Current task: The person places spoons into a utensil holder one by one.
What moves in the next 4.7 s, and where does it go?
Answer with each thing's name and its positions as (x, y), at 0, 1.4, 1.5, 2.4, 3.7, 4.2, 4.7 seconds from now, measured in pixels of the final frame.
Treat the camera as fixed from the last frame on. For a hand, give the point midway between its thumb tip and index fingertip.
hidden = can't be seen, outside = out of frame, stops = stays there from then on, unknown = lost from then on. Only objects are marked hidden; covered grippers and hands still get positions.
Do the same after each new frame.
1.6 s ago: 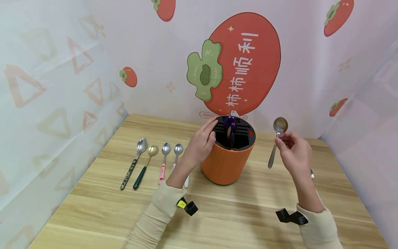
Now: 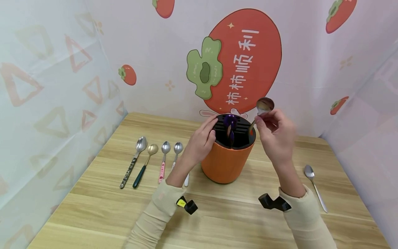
right hand: (256, 118) (253, 131) (259, 134) (288, 159) (315, 191) (319, 193) (318, 190)

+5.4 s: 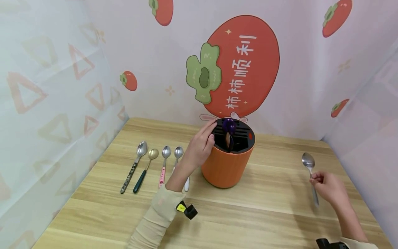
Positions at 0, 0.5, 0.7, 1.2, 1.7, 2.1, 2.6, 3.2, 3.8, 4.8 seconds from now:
plain steel spoon: (312, 178) (305, 171) (301, 166) (291, 157) (280, 145) (274, 136) (268, 124) (256, 116) (243, 126) hidden
right hand: (311, 181) (304, 173) (299, 170) (289, 159) (278, 149) (271, 140) (264, 129) (251, 123) (240, 130) (249, 127)

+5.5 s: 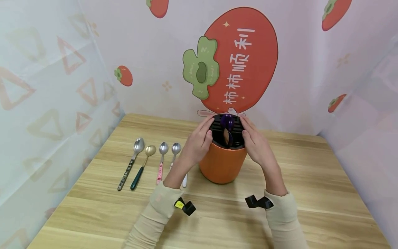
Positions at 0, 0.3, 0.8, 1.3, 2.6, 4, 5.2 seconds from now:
spoon with black patterned handle: (131, 164) (131, 164) (131, 164) (131, 164) (131, 162) (146, 147) (187, 134)
left hand: (210, 124) (210, 124) (207, 123) (168, 135) (123, 169) (141, 153) (184, 143)

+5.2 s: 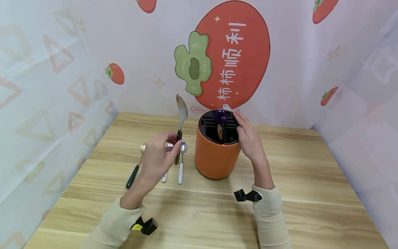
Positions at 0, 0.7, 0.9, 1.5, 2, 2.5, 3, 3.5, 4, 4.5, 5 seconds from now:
spoon with black patterned handle: (180, 131) (202, 111) (206, 107) (214, 111) (209, 122) (207, 131) (211, 138) stops
left hand: (177, 141) (200, 123) (205, 119) (212, 119) (208, 128) (204, 131) (187, 137) (168, 144) (145, 155) (133, 168) (131, 174)

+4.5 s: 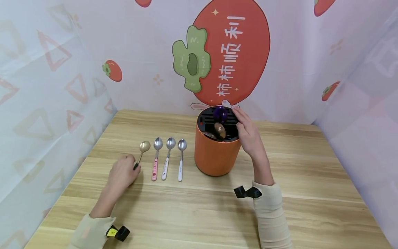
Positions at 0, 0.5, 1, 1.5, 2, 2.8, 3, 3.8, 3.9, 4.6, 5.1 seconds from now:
gold spoon with green handle: (137, 164) (136, 165) (137, 162) (141, 155) (149, 144) (167, 133) (171, 130) (189, 113) (191, 110) (202, 103) (204, 108)
left hand: (132, 166) (130, 173) (130, 172) (135, 166) (145, 154) (165, 145) (170, 143) (188, 127) (190, 123) (203, 116) (204, 120)

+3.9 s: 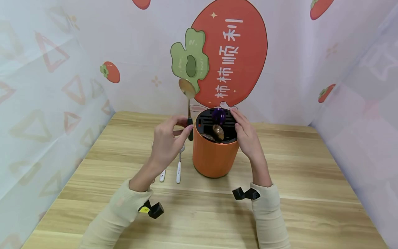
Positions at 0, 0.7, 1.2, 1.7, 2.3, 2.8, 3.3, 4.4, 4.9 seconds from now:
gold spoon with green handle: (189, 111) (201, 105) (202, 109) (199, 116) (209, 128) stops
left hand: (188, 125) (202, 117) (202, 122) (201, 125) (188, 128) (173, 139) (157, 150) (150, 163) (150, 161)

